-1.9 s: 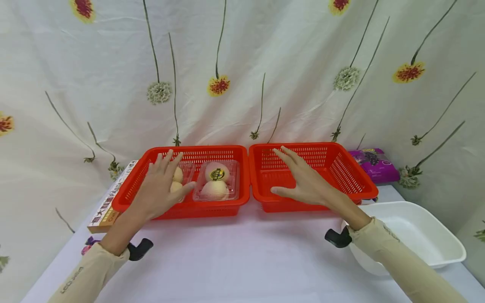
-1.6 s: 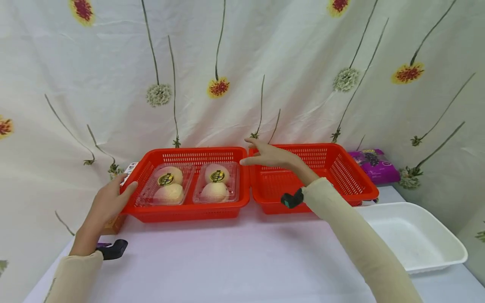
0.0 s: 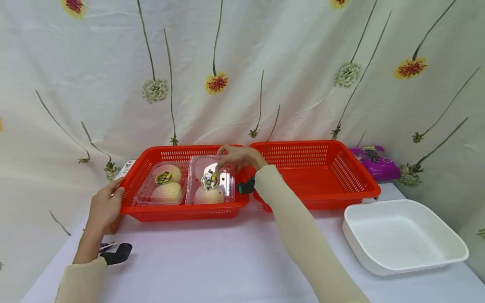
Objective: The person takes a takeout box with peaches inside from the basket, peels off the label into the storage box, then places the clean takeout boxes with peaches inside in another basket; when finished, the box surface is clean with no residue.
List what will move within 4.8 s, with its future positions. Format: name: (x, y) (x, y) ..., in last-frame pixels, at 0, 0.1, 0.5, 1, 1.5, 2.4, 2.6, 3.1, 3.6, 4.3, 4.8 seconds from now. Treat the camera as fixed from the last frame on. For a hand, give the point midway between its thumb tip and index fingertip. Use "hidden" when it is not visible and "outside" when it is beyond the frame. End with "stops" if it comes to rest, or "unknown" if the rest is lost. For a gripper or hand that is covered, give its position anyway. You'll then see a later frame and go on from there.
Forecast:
clear plastic box of peaches: (211, 180) (210, 179) (205, 178) (204, 178) (209, 175) (251, 200) (258, 233) (254, 250) (254, 251) (255, 248) (257, 242)
black and gold label sticker: (210, 180) (208, 181) (203, 184) (201, 186) (206, 179) (259, 200) (265, 231) (256, 246) (257, 245) (256, 239) (256, 235)
right hand: (208, 162) (208, 160) (209, 163) (208, 163) (210, 157) (233, 169) (233, 204) (226, 222) (232, 226) (231, 220) (239, 221)

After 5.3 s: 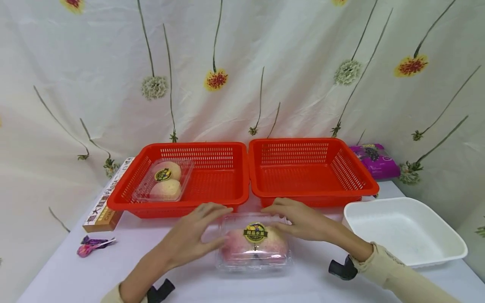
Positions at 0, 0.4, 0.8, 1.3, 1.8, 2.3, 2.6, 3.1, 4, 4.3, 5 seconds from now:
black and gold label sticker: (255, 233) (255, 233) (256, 228) (258, 228) (261, 229) (282, 197) (314, 195) (374, 213) (377, 234) (374, 232) (374, 232)
left hand: (221, 223) (236, 229) stops
right hand: (255, 220) (251, 223) (246, 224) (247, 221) (251, 220) (277, 191) (304, 184) (358, 205) (362, 226) (360, 225) (337, 207)

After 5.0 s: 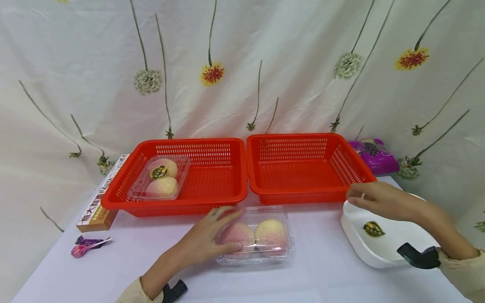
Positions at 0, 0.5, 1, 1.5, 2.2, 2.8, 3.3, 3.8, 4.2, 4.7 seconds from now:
clear plastic box of peaches: (255, 236) (255, 236) (254, 237) (259, 241) (314, 223) (345, 155) (324, 158) (321, 163) (321, 167) (321, 167)
left hand: (233, 227) (233, 227) (233, 227) (230, 228) (232, 220) (251, 198) (250, 191) (251, 191) (251, 191) (251, 200)
right hand: (336, 205) (268, 213) (264, 213) (277, 222) (328, 201) (357, 148) (327, 149) (325, 154) (331, 170) (330, 166)

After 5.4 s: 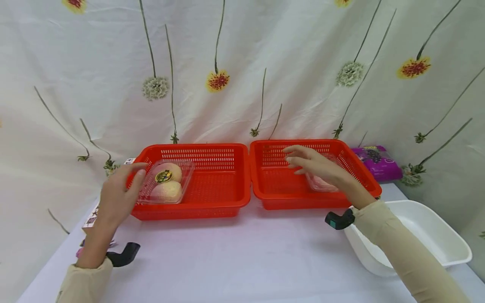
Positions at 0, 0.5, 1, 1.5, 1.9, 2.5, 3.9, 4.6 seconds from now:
clear plastic box of peaches: (165, 182) (165, 182) (165, 182) (166, 182) (174, 181) (190, 165) (257, 248) (257, 245)
black and gold label sticker: (164, 176) (164, 176) (164, 176) (165, 177) (169, 179) (186, 154) (260, 242) (260, 236)
left hand: (141, 170) (112, 179) stops
right hand: (276, 156) (217, 152) (181, 171) (167, 181) (175, 180) (196, 152) (250, 218) (263, 222)

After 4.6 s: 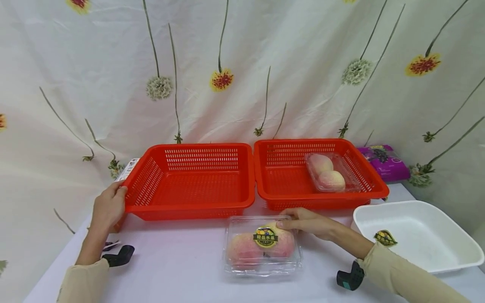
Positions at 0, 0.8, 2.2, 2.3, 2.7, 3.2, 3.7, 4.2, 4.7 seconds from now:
black and gold label sticker: (265, 237) (265, 230) (265, 230) (265, 229) (265, 230) (266, 230) (280, 213) (323, 212) (401, 219)
left hand: (115, 182) (113, 179) (234, 233) stops
right hand: (268, 223) (272, 213) (256, 224) (255, 225) (255, 224) (258, 224) (271, 209) (317, 205) (386, 212)

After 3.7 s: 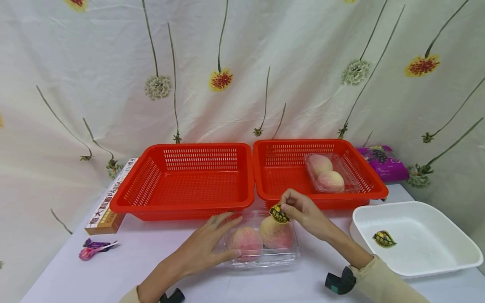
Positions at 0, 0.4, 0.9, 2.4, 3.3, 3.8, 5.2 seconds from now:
clear plastic box of peaches: (262, 240) (262, 240) (262, 240) (262, 240) (262, 240) (266, 242) (390, 198)
black and gold label sticker: (280, 214) (323, 213) (401, 220) (411, 236) stops
left hand: (232, 234) (232, 234) (233, 233) (232, 233) (232, 234) (234, 236) (249, 215)
right hand: (270, 210) (316, 206) (385, 213) (365, 209) (269, 213) (279, 220) (400, 185)

